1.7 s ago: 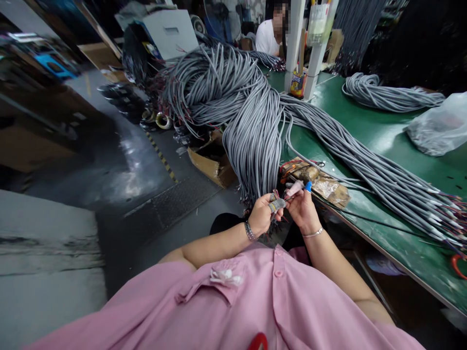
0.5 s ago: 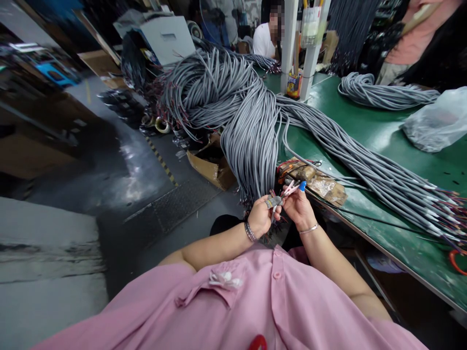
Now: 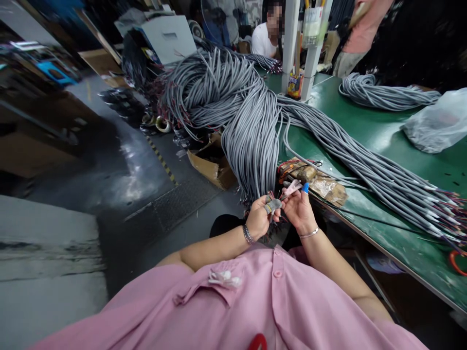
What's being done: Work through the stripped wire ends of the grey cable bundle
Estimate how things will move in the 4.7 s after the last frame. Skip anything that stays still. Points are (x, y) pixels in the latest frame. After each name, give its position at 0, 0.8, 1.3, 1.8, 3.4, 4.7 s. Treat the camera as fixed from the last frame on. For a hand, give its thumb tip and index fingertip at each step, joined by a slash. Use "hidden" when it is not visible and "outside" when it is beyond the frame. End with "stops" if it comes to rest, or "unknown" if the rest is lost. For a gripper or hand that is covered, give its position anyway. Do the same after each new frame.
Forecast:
small bunch of grey cables: (271, 203) (271, 200) (273, 201) (273, 213) (299, 57) (331, 126)
left hand: (278, 201)/(276, 205) (279, 200)/(274, 204) (281, 203)/(277, 204) (280, 218)/(278, 215) (314, 66)/(308, 74) (328, 132)/(330, 129)
right hand: (305, 185)/(292, 189) (303, 186)/(293, 191) (300, 182)/(293, 187) (303, 194)/(295, 197) (346, 208)/(348, 214) (347, 204)/(347, 206)

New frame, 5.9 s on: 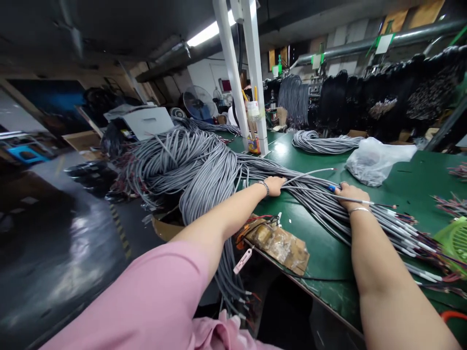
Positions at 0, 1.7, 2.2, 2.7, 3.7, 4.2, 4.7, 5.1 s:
bunch of grey cables with white sleeves: hidden (212, 116) outside (168, 282) (207, 319) (190, 309) (172, 290) (183, 290)

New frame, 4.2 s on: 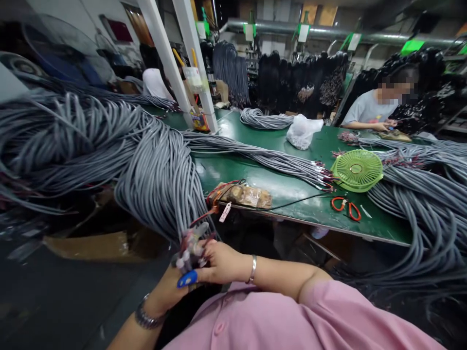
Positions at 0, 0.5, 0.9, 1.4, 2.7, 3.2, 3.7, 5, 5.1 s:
bunch of grey cables with white sleeves: (190, 255) (163, 252) (180, 242) (188, 242) (165, 276) (127, 291) (163, 268) (175, 249) (178, 250)
left hand: (204, 273)/(213, 244) (176, 255)/(178, 259) (201, 248)/(202, 251) (209, 255)/(209, 245) (198, 268)/(206, 252) (152, 274)/(166, 277) unknown

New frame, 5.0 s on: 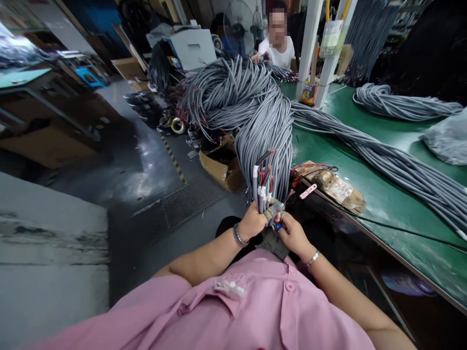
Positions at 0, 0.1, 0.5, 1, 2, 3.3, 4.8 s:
bunch of grey cables with white sleeves: (262, 200) (264, 202) (279, 208) (270, 200) (269, 199) (271, 201) (289, 192)
left hand: (281, 210)/(283, 214) (282, 212)/(282, 217) (291, 225)/(286, 226) (288, 212)/(287, 220) (286, 210)/(282, 214) (289, 211)/(284, 212) (299, 206)/(297, 208)
right hand: (280, 224)/(275, 220) (285, 223)/(280, 216) (293, 215)/(295, 217) (294, 212)/(295, 215) (293, 214)/(294, 219) (296, 215)/(296, 221) (318, 187)/(308, 192)

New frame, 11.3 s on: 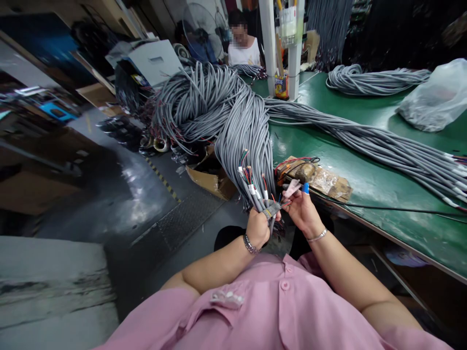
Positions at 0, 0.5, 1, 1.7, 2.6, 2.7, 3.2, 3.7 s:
bunch of grey cables with white sleeves: (259, 200) (266, 208) (262, 204) (256, 202) stops
left hand: (278, 205)/(276, 207) (284, 217)/(281, 220) (280, 212)/(278, 218) (275, 208)/(275, 213) stops
right hand: (305, 185)/(290, 190) (284, 209)/(285, 212) (289, 213)/(286, 210) (281, 204)/(282, 209) (275, 204)/(278, 208) stops

